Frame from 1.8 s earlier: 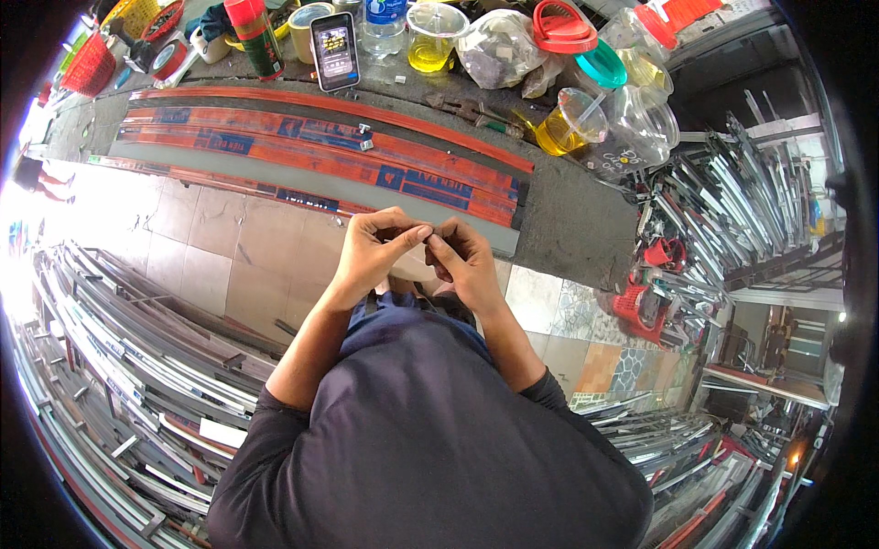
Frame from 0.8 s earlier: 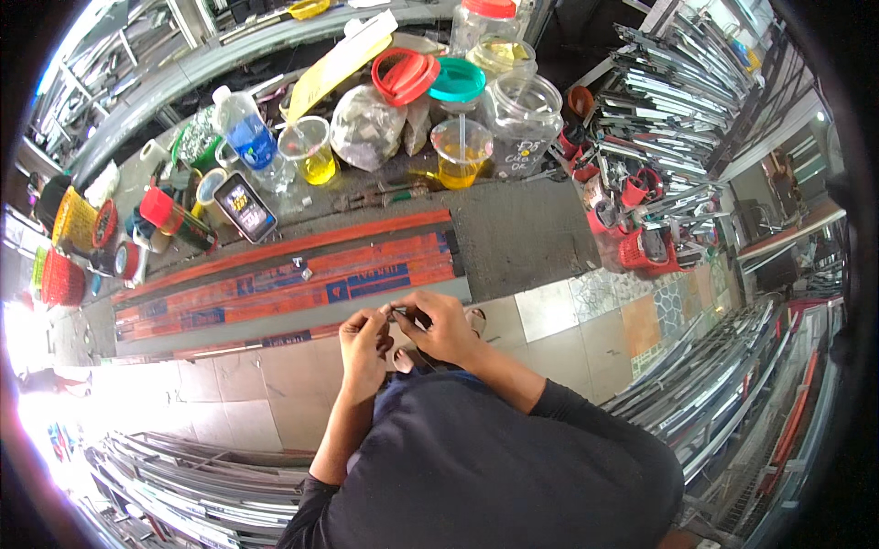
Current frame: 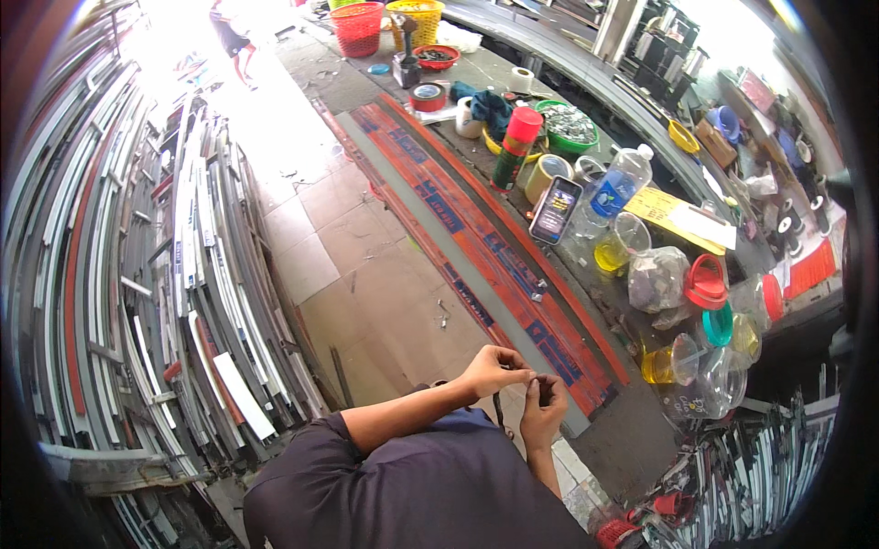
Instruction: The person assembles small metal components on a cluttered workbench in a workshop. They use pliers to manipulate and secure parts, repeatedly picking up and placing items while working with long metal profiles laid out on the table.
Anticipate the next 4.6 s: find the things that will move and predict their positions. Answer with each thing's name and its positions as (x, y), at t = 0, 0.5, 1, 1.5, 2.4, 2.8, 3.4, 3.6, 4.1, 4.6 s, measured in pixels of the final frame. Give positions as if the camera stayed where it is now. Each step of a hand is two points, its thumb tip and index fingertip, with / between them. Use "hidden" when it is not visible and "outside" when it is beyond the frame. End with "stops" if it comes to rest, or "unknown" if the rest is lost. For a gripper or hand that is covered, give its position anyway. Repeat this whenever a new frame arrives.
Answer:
left hand: (534, 373)/(528, 376) (288, 128)/(278, 124) (295, 84)/(287, 77) (529, 297)/(531, 281) (519, 402)/(541, 394) (514, 400)/(539, 399) (534, 388)/(542, 392) stops
right hand: (534, 381)/(534, 382) (511, 397)/(512, 397) (498, 398)/(500, 396) (533, 411)/(534, 409) (530, 421)/(532, 421) (536, 418)/(537, 416) (541, 414)/(544, 413) (542, 413)/(549, 412) (543, 412)/(551, 414) (544, 416)/(550, 420)

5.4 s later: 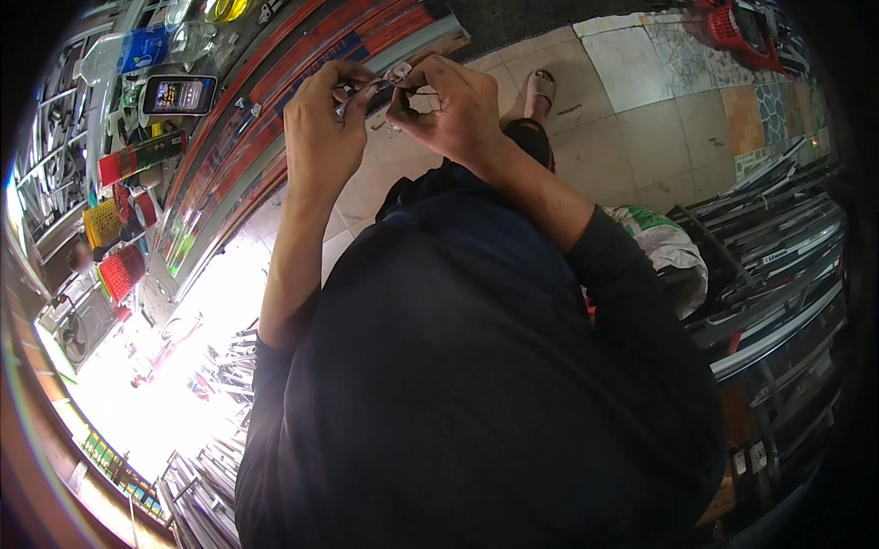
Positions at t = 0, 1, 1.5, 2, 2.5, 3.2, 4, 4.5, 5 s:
thin metal wire: (419, 93) (407, 90) (410, 98) (406, 90) (390, 79) (405, 88) (418, 90) stops
left hand: (361, 92)/(362, 74) (359, 87)/(358, 73) (355, 90)/(357, 74) (367, 85)/(357, 71) (366, 79)/(354, 65) (371, 90)/(367, 68) (391, 96)/(400, 83) (397, 104)/(400, 85) (390, 101)/(397, 90)
right hand: (394, 100)/(408, 87) (380, 110)/(397, 85) (386, 110)/(400, 85) (383, 98)/(398, 82) (374, 98)/(393, 78) (382, 103)/(398, 84) (412, 105)/(419, 91) stops

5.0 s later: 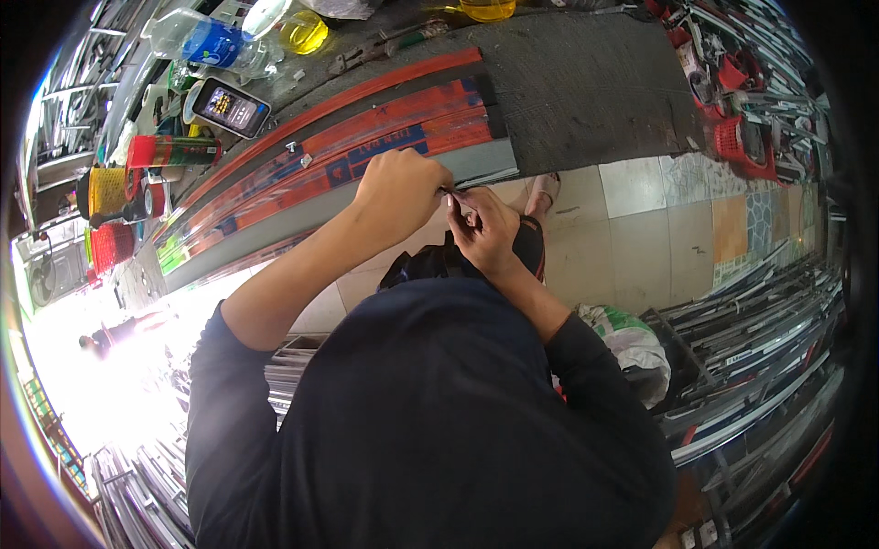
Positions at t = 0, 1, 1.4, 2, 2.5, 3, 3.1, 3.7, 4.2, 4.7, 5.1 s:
thin metal wire: (453, 194) (459, 199) (468, 199) (480, 185) (485, 186) (419, 202) (404, 206) (315, 233) (331, 219) (317, 162) (326, 157)
left hand: (431, 195)/(439, 185) (432, 192)/(435, 182) (328, 161)/(320, 150) (272, 232)/(268, 229) (270, 239)/(269, 238) (263, 257)/(262, 251) (271, 254)/(269, 250) (321, 254)/(313, 240) (333, 237)/(320, 228) (322, 174)/(307, 167) (342, 165)/(334, 149)
right hand: (449, 201)/(457, 194) (447, 202)/(458, 192) (509, 226)/(520, 211) (666, 134)/(673, 126) (676, 113)/(676, 96) (680, 106)/(682, 75) (635, 87)/(638, 60) (322, 236)/(326, 225) (334, 221)/(344, 222) (329, 153)/(334, 159) (321, 144)/(331, 148)

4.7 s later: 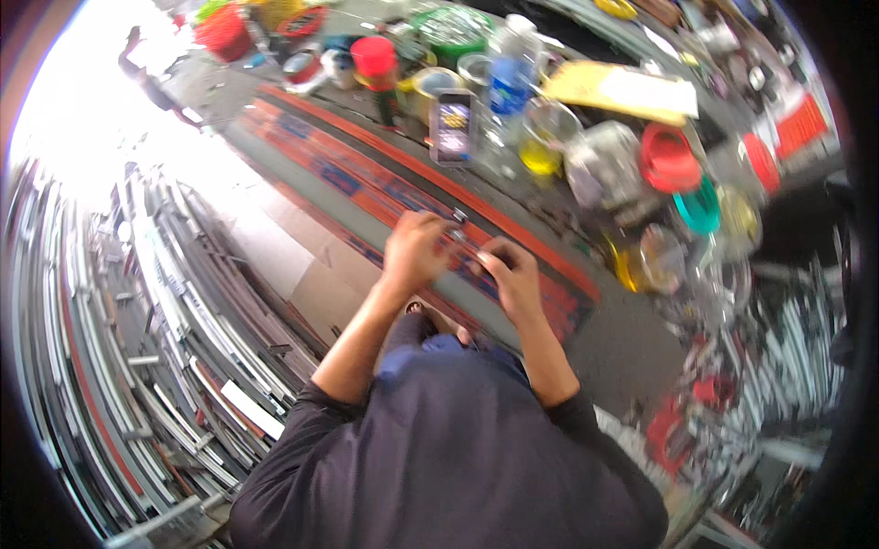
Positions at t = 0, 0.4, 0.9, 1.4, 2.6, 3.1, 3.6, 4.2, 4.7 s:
thin metal wire: (470, 250) (479, 255) (446, 248) (413, 241) (415, 255) (413, 254) (408, 250) (421, 247) (433, 236)
small silver metal bracket: (457, 235) (451, 230) (443, 223) (408, 236) (406, 234) (406, 237) (404, 239) (417, 240) (431, 233)
left hand: (454, 249)/(450, 232) (465, 253)/(472, 238) (429, 221)/(444, 215) (397, 237)/(411, 230) (396, 235)/(408, 230) (397, 241)/(408, 232) (401, 249)/(402, 240) (409, 246)/(409, 240) (427, 241)/(425, 232)
right hand: (484, 257)/(480, 260) (488, 248)/(487, 255) (454, 234)/(457, 240) (414, 236)/(416, 240) (413, 235)/(414, 238) (412, 239)/(411, 241) (407, 244)/(410, 244) (420, 240)/(422, 242) (429, 240)/(435, 234)

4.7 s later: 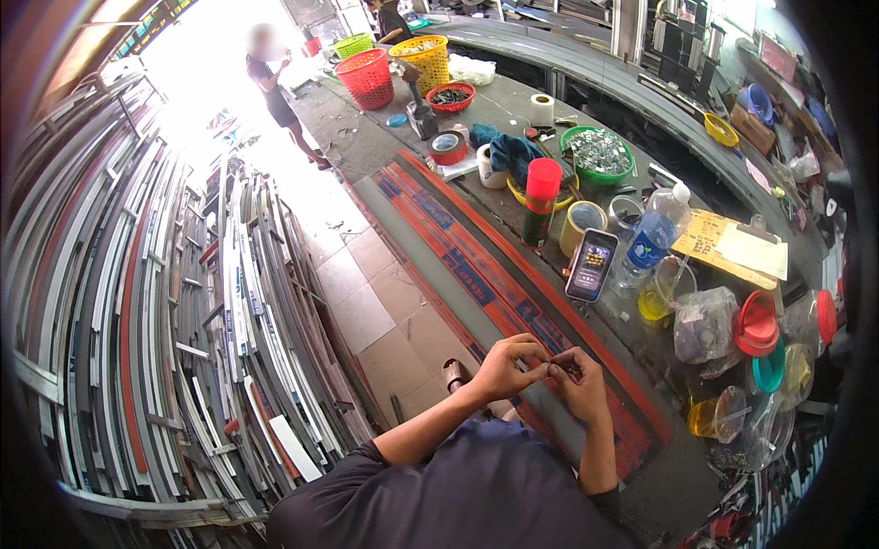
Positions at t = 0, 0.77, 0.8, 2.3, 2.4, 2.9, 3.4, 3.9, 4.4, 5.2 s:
thin metal wire: (551, 365) (570, 363) (571, 362) (584, 364) (585, 365) (593, 364) (584, 379) stops
small silver metal bracket: (551, 362) hidden hidden (563, 394) (564, 394) (575, 408) (569, 412) (574, 410) (575, 409) hidden
left hand: (545, 368)/(545, 359) (562, 369)/(562, 362) (563, 369)/(563, 361) (575, 378)/(576, 373) (577, 379)/(579, 374) (584, 368)/(589, 362) (576, 384)/(580, 376) stops
right hand: (547, 368)/(552, 363) (562, 372)/(566, 361) (563, 370)/(567, 361) (594, 354)/(597, 354) (596, 353)/(598, 354) (591, 365)/(594, 369) (588, 376)/(590, 379) (593, 375)/(590, 373) (587, 385)/(588, 384) (585, 383)/(590, 381)

